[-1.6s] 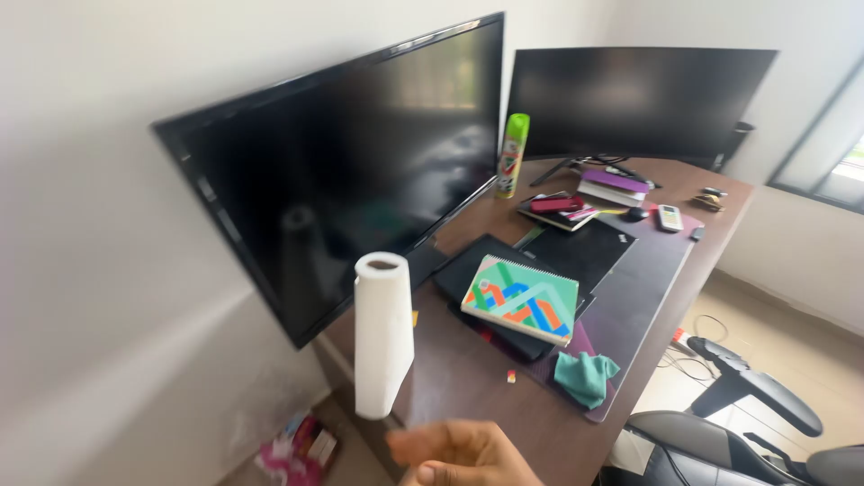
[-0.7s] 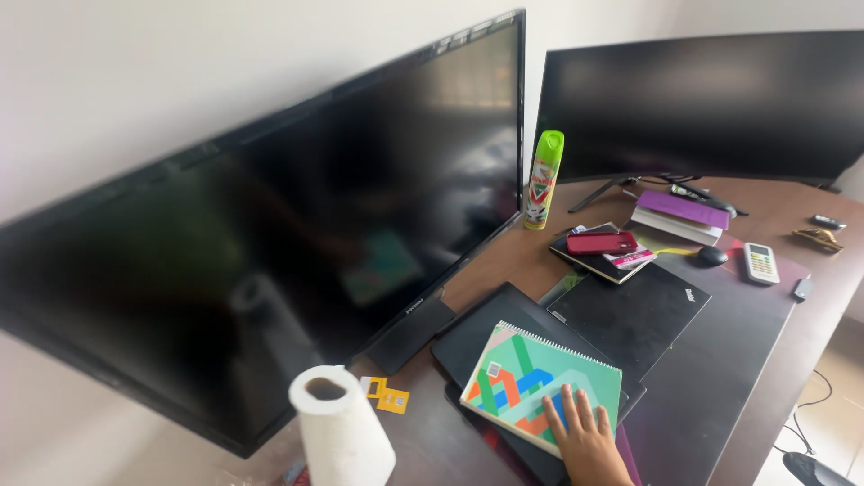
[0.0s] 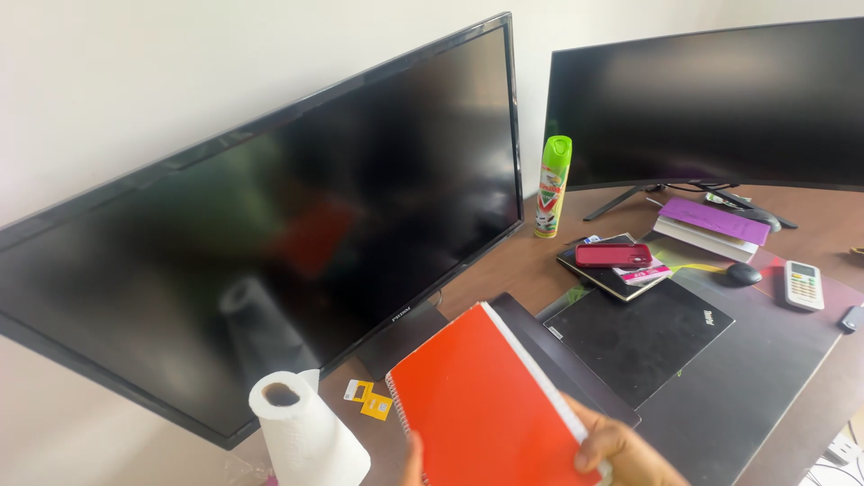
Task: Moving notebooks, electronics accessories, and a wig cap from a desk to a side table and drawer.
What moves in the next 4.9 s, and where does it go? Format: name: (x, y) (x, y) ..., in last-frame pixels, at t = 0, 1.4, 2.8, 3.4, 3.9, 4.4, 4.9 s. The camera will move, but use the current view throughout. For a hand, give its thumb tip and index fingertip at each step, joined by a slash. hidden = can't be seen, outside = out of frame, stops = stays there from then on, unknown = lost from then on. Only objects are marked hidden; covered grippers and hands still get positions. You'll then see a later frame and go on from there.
spiral notebook with orange and green patterned covers: (486, 405) (460, 438) (427, 434) (400, 457) (456, 450) (450, 453) (439, 390)
left hand: (428, 427)/(449, 425) (433, 401)/(434, 386) (371, 408)/(405, 378) (375, 412)/(404, 381) (369, 410)/(400, 396) (439, 414)/(422, 371) (400, 388)/(387, 351)
right hand: (588, 462)/(522, 395) (467, 340)/(445, 321) (507, 377)/(472, 363) (493, 425)/(470, 392) (501, 414)/(489, 400) (413, 383)/(406, 326) (541, 378)/(507, 372)

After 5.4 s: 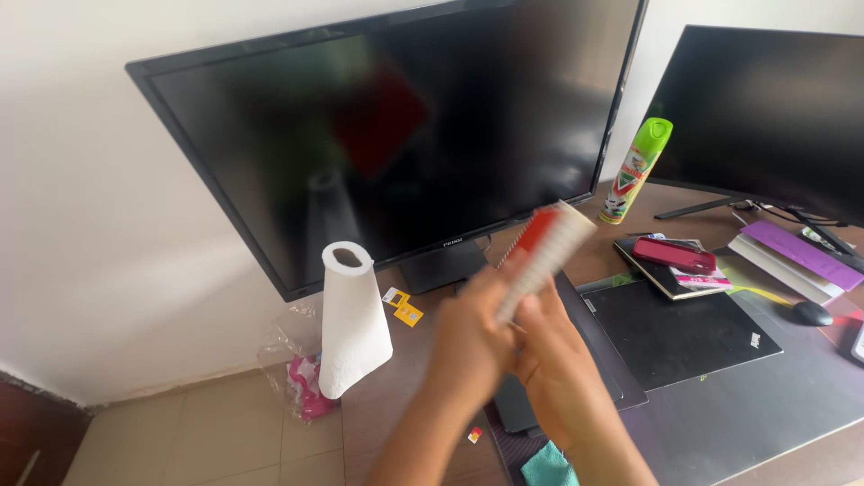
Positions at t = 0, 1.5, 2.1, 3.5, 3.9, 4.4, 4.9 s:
spiral notebook with orange and green patterned covers: (540, 257) outside outside outside outside outside outside
right hand: (540, 303)/(528, 276) outside outside outside outside outside outside

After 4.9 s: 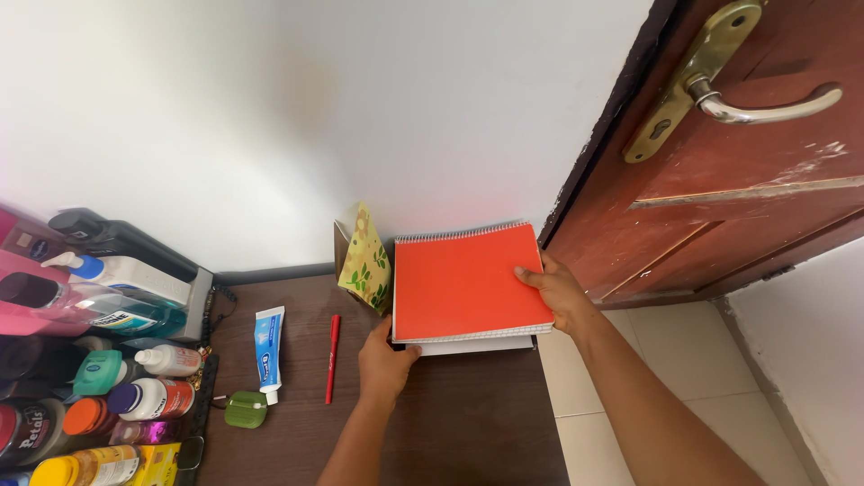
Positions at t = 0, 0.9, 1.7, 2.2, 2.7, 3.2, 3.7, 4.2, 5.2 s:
spiral notebook with orange and green patterned covers: (468, 283) (465, 285) (468, 287) (468, 286) (466, 283) (449, 259) (449, 259) hidden hidden
left hand: (420, 349)/(389, 317) (414, 342)/(400, 318) (406, 349)/(391, 307) (426, 355)/(408, 309) (443, 367)/(415, 312) (465, 309)/(449, 281) outside unknown
right hand: (518, 268)/(518, 250) (521, 267)/(528, 256) (525, 342)/(528, 274) (500, 326)/(505, 280) (483, 330)/(500, 282) (525, 343)/(491, 328) outside unknown

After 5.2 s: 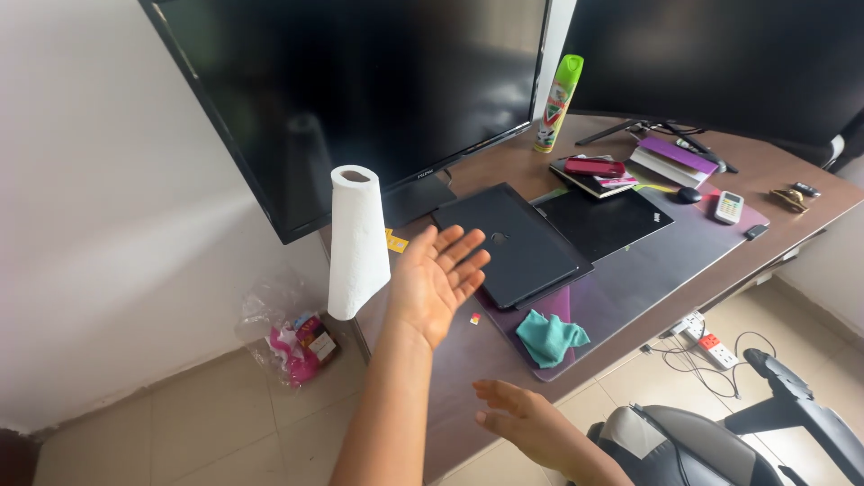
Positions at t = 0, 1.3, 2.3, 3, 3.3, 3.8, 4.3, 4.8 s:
red phone case: (595, 166) (595, 166) (528, 173) (524, 215) (500, 219) (500, 215) (529, 209) (497, 227)
pink wig cap packet: (614, 180) (614, 180) (552, 201) (551, 222) (542, 233) (539, 233) (561, 189) (524, 207)
left hand: (429, 231)/(457, 233) (474, 190)/(482, 202) (535, 190)/(498, 201) (512, 235)/(514, 242) (490, 239)/(490, 245) (502, 243)/(491, 240) (492, 213)/(503, 205) (491, 207)/(476, 196)
right hand: (480, 424)/(476, 392) (590, 199)/(584, 177) (557, 193)/(540, 189) (542, 231)/(532, 235) (549, 239)/(560, 218) (536, 253)/(553, 234) (581, 197)/(570, 194) (542, 225)/(538, 216)

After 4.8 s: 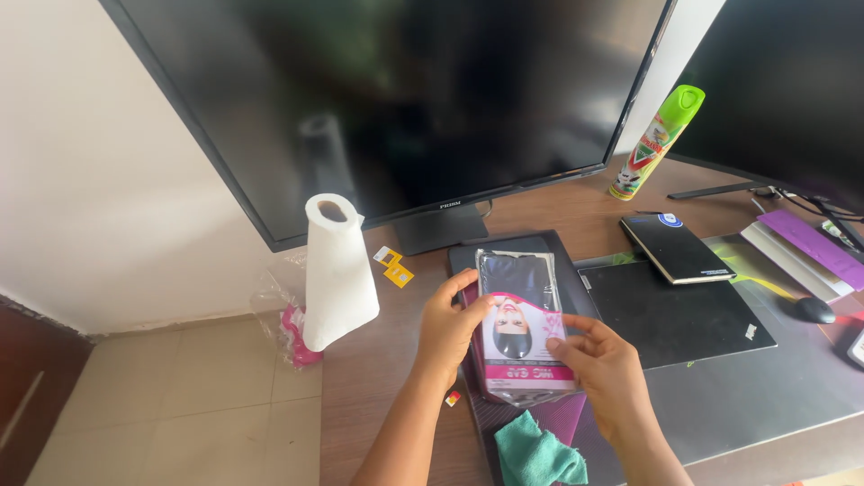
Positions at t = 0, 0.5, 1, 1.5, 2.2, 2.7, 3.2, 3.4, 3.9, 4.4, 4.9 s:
red phone case: (477, 337) (495, 414) (514, 390) hidden hidden hidden hidden hidden hidden hidden hidden
pink wig cap packet: (521, 324) (489, 337) (517, 334) (502, 337) stops
black notebook with blue sticker: (675, 247) (675, 247) (675, 247) (675, 247) (658, 247) (692, 250) (739, 312) (700, 303) (657, 301) (648, 283) (618, 285)
left hand: (485, 299)/(477, 273) (466, 325)/(455, 302) (454, 320)/(451, 314) (517, 306)/(509, 298) (540, 292)/(533, 290) (563, 283)/(555, 283) (697, 317)/(668, 306) (648, 282)/(628, 276) (593, 274)/(581, 281) (548, 275)/(553, 283) (518, 288)/(530, 287)
right hand: (553, 343)/(558, 320) (518, 370)/(525, 334) (523, 351)/(545, 334) (645, 298)/(674, 268) (670, 263)/(691, 277) (703, 265)/(707, 258) (698, 289)/(661, 270) (698, 276)/(665, 265) (663, 306)/(660, 315) (697, 305)/(645, 307) (676, 345)/(672, 334)

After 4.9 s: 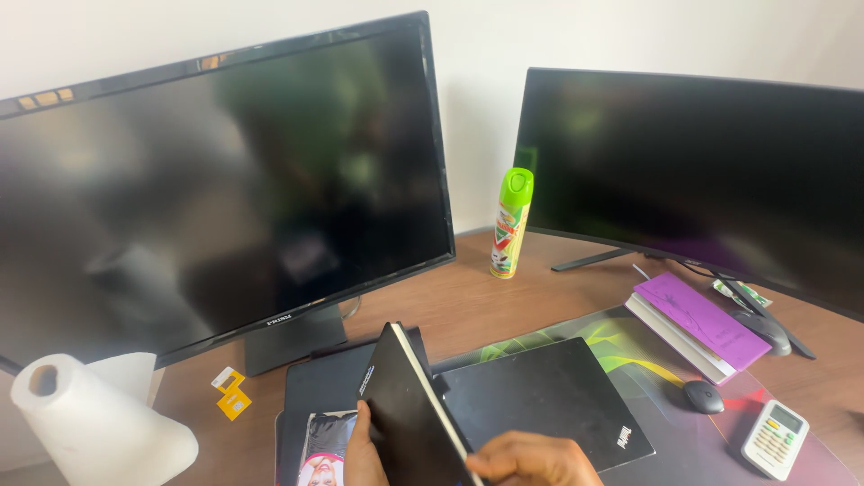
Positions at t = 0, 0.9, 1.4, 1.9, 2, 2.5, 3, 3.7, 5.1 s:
black notebook with blue sticker: (414, 412) (418, 450) (446, 447) (444, 446) (449, 450) (400, 405) (438, 475) (354, 416) (409, 459)
left hand: (361, 401)/(385, 393) (393, 400)/(388, 408) (432, 398)/(427, 417) (409, 385)/(416, 411) (420, 380)/(423, 405) (344, 343)/(366, 363) (422, 379)/(416, 395) (289, 381)/(338, 361) (424, 405)/(394, 383)
right hand: (490, 484)/(487, 469) (533, 408)/(518, 382) (506, 377)/(525, 339) (462, 390)/(483, 345) (448, 403)/(460, 352) (458, 443)/(455, 396) (438, 415)/(453, 346) (473, 419)/(404, 443) (488, 380)/(487, 342)

